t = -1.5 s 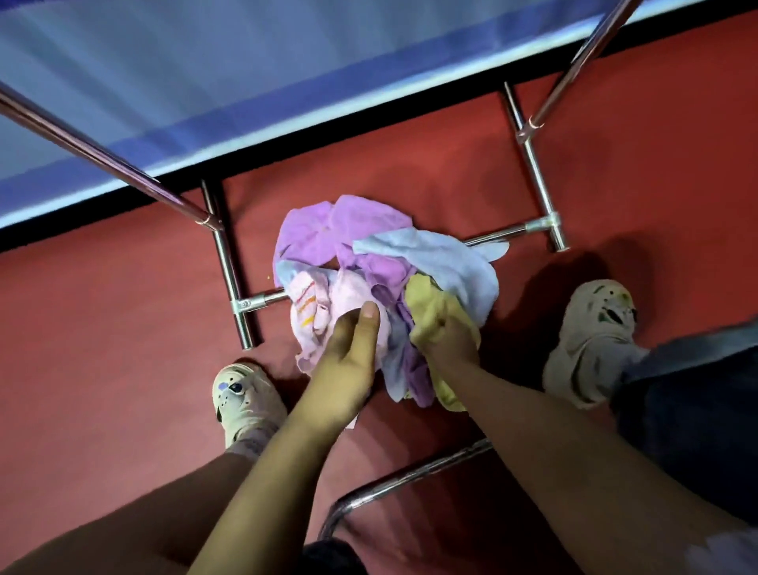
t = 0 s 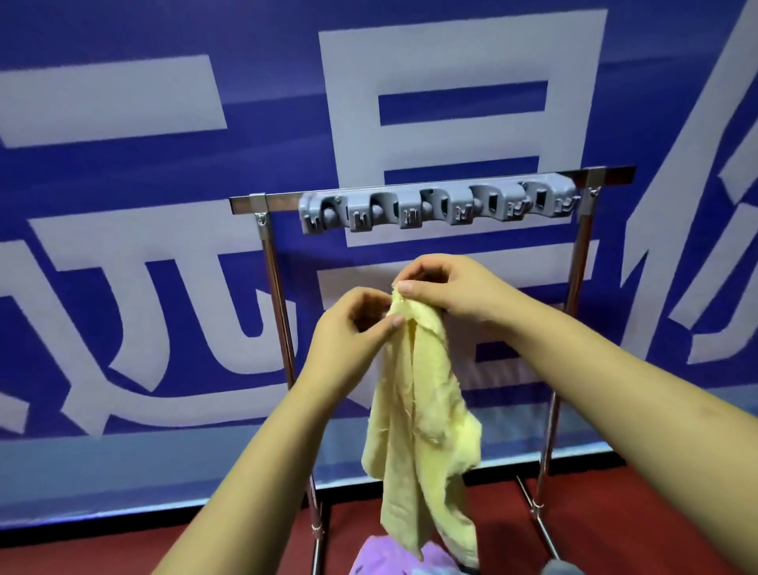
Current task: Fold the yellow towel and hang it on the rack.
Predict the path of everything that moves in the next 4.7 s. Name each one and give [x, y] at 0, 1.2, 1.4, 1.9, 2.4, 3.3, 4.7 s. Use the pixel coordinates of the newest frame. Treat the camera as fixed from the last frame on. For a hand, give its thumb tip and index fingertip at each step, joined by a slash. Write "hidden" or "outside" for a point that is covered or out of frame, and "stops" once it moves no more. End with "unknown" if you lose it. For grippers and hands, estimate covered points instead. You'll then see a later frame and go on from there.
yellow towel: [423, 421] [387, 402] [401, 425] [440, 413] [440, 392] [396, 392] [419, 415]
left hand: [405, 317]/[399, 304] [352, 288]/[354, 289] [343, 313]/[342, 315] [374, 300]/[369, 297] [391, 300]/[391, 301] [306, 269]/[310, 269] [365, 293]/[364, 298]
right hand: [399, 287]/[392, 288] [413, 391]/[413, 386] [419, 348]/[419, 354] [398, 287]/[397, 289] [398, 293]/[397, 291] [493, 376]/[496, 378] [453, 281]/[458, 289]

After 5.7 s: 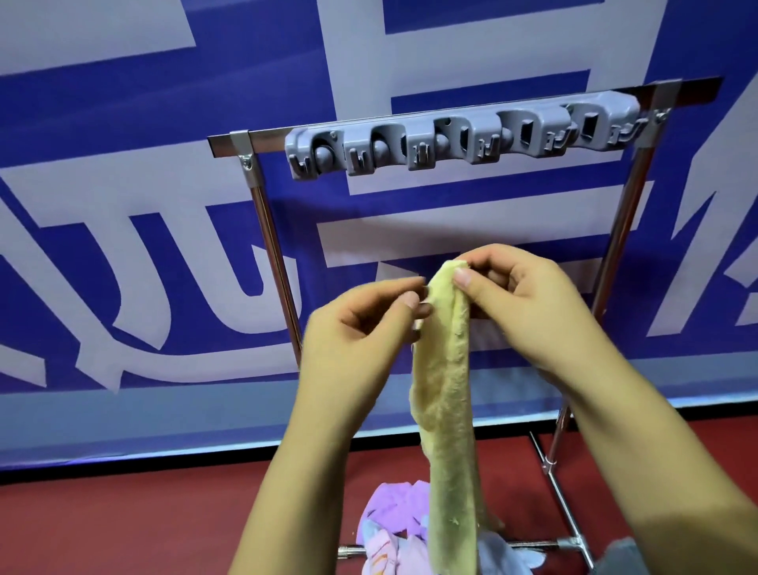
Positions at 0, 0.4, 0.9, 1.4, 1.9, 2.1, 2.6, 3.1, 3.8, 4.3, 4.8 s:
yellow towel: [445, 415] [451, 402] [472, 377] [446, 328] [443, 391] [449, 412] [426, 403] [431, 398] [424, 394] [420, 388] [422, 378]
left hand: [414, 299]/[428, 275] [432, 374]/[414, 298] [380, 337]/[378, 327] [341, 233]/[335, 214] [345, 283]/[325, 300] [360, 296]/[362, 299] [420, 290]/[414, 295] [416, 289]/[430, 287] [417, 304]/[436, 275] [388, 293]/[378, 280] [395, 257]/[390, 224]
right hand: [453, 271]/[443, 272] [462, 254]/[450, 261] [509, 229]/[500, 237] [550, 191]/[543, 200] [490, 255]/[488, 261] [480, 266]/[482, 277] [435, 287]/[432, 282] [425, 286]/[420, 267] [435, 285]/[428, 258] [442, 270]/[429, 260] [451, 236]/[447, 232]

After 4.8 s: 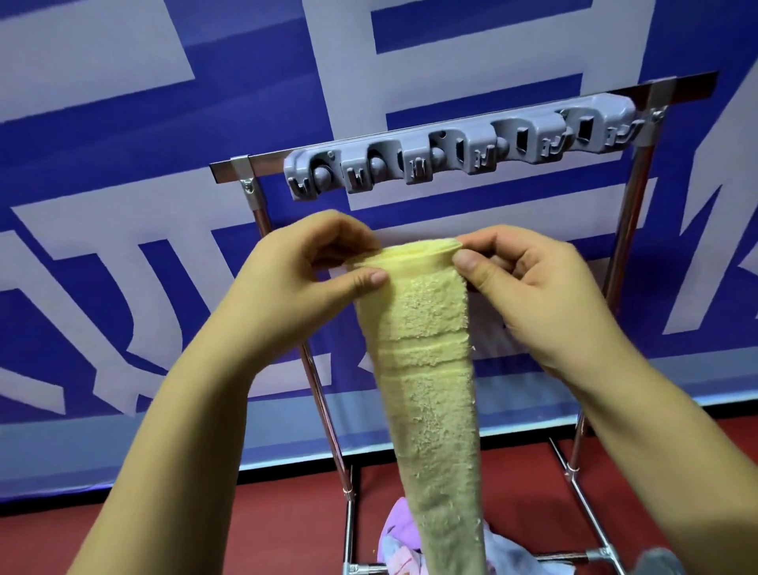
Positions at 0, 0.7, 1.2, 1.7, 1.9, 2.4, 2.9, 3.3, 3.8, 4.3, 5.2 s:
yellow towel: [426, 397] [437, 373] [451, 374] [434, 369] [433, 369] [416, 369] [412, 356] [412, 359] [417, 364] [414, 405] [441, 434]
left hand: [394, 276]/[387, 242] [436, 228]/[430, 209] [426, 215]/[429, 198] [422, 205]/[427, 186] [410, 202]/[414, 184] [399, 191]/[407, 174] [393, 182]/[398, 169] [377, 188]/[382, 173] [364, 197]/[368, 183] [388, 229]/[390, 219] [418, 389]/[410, 360]
right hand: [450, 252]/[445, 249] [448, 340]/[439, 317] [452, 379]/[466, 367] [447, 366]/[454, 341] [467, 367]/[451, 362] [455, 378]/[436, 372] [427, 399]/[434, 378] [443, 386]/[460, 390] [468, 395]/[461, 392] [451, 448]/[412, 441] [451, 374]/[432, 365]

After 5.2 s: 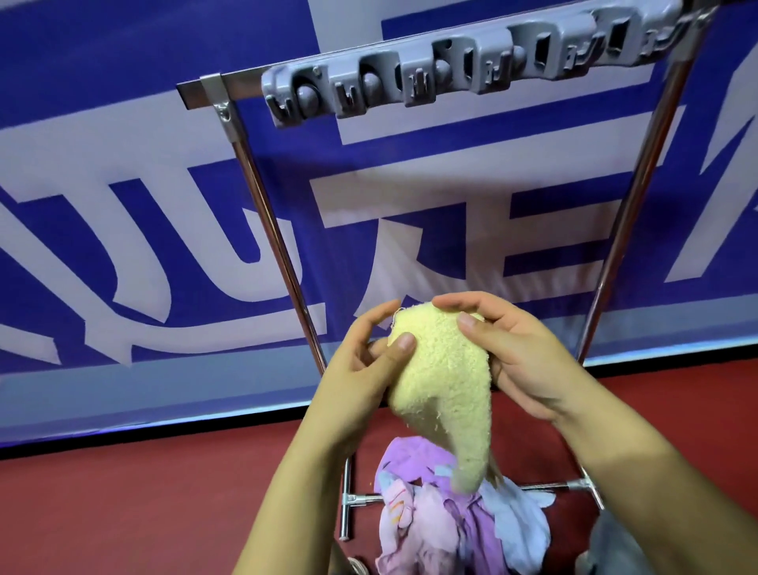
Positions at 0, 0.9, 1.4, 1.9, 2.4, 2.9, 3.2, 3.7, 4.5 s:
yellow towel: [442, 379] [449, 382] [447, 400] [442, 375] [436, 373] [411, 336] [421, 346] [412, 351] [416, 329]
left hand: [418, 334]/[410, 305] [410, 310]/[395, 268] [423, 309]/[423, 261] [427, 302]/[390, 235] [424, 274]/[391, 203] [375, 243]/[339, 179] [384, 265]/[350, 205] [383, 253]/[341, 195] [370, 245]/[322, 171]
right hand: [454, 318]/[434, 308] [458, 291]/[439, 267] [505, 243]/[448, 261] [456, 270]/[438, 245] [471, 261]/[457, 221] [410, 257]/[411, 172] [424, 235]/[419, 193] [424, 256]/[419, 217] [414, 249]/[421, 174]

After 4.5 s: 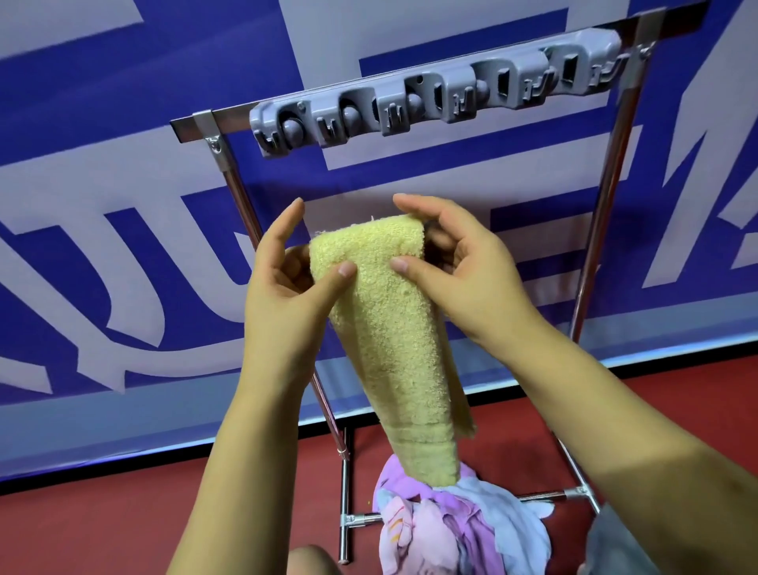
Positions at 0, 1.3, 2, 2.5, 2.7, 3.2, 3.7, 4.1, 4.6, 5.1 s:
yellow towel: [396, 338] [403, 344] [407, 338] [365, 334] [342, 294] [231, 187] [241, 174] [263, 174] [262, 178] [273, 185]
left hand: [350, 263]/[305, 198] [345, 252]/[300, 208] [380, 225]/[387, 205] [285, 199]/[265, 183] [229, 182]/[226, 169] [250, 193]/[166, 146] [219, 159]/[212, 139] [236, 144]/[242, 118] [245, 147]/[266, 108] [245, 150]/[274, 112]
right hand: [391, 265]/[393, 198] [407, 254]/[426, 166] [402, 205]/[393, 182] [323, 197]/[329, 191] [267, 153]/[271, 150] [158, 85]/[137, 74] [258, 52]/[253, 43] [343, 133]/[339, 120] [338, 202]/[337, 192] [360, 202]/[357, 191]

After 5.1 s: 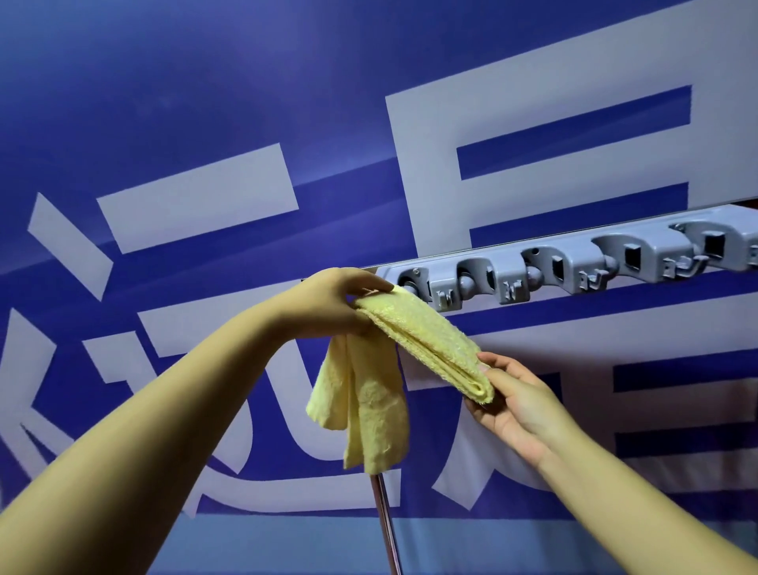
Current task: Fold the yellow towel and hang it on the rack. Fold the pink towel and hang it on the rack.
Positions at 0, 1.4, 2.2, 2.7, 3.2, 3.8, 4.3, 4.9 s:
yellow towel: [381, 338] [378, 353] stops
left hand: [369, 320]/[398, 286] outside outside outside outside [605, 478]/[597, 492] [521, 374]/[519, 395] [505, 432]/[501, 451]
right hand: [475, 369]/[472, 357] outside outside outside outside [609, 447]/[604, 447] outside [653, 519]/[646, 520]

